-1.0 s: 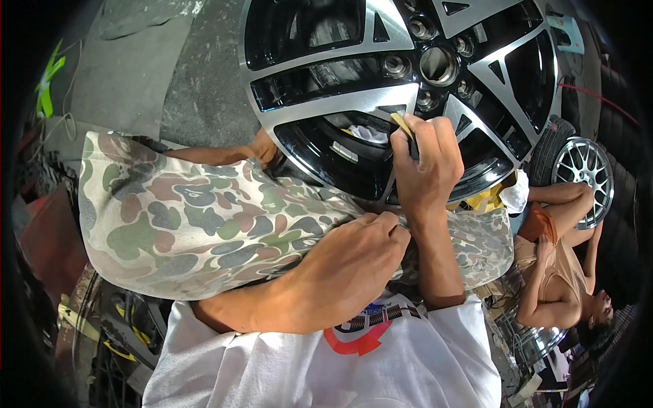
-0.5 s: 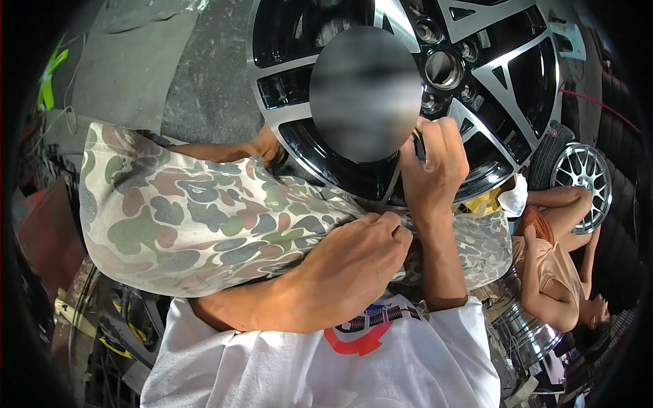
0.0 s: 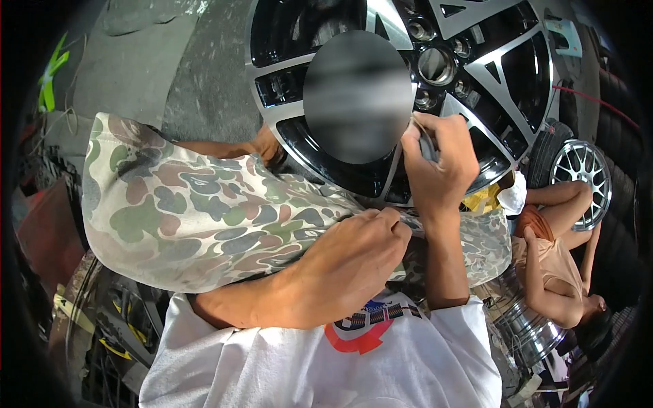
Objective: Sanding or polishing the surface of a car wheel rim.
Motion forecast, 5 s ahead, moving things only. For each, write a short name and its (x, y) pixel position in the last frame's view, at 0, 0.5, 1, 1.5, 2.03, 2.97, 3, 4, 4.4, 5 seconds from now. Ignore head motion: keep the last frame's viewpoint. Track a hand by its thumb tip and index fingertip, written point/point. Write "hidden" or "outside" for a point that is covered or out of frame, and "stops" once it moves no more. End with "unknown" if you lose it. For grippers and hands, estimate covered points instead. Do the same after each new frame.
grey and yellow sanding pad: (424, 137) (438, 181) (438, 183) (435, 189) (439, 178) (401, 125) (400, 124) (418, 135) (403, 126) (400, 123)
left hand: (397, 259)/(388, 247) (379, 183)/(375, 168) (376, 123)/(388, 98) (375, 116)/(385, 96) (387, 175)/(395, 157) (300, 255)/(311, 227) (300, 254)/(309, 227) (292, 254)/(298, 225) stops
right hand: (412, 127)/(420, 116) (429, 174)/(439, 173) (443, 176)/(437, 174) (441, 176)/(432, 174) (421, 164)/(428, 166) (397, 121)/(396, 109) (397, 121)/(396, 108) (409, 128)/(410, 114) (398, 128)/(396, 110) (394, 123)/(394, 106)

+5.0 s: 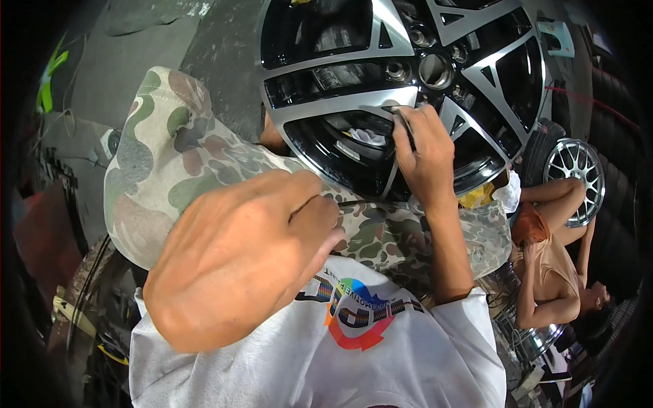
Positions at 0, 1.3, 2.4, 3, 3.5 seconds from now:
grey and yellow sanding pad: (405, 126) (447, 86) (447, 75) (439, 65) (442, 50)
left hand: (315, 244)/(319, 216) (317, 213)/(320, 198) (316, 215)/(316, 202) (312, 211)/(311, 198) (310, 215)/(307, 203)
right hand: (399, 127)/(400, 111) (440, 99)/(449, 76) (447, 88)/(452, 70) (448, 86)/(446, 60) (448, 76)/(450, 50)

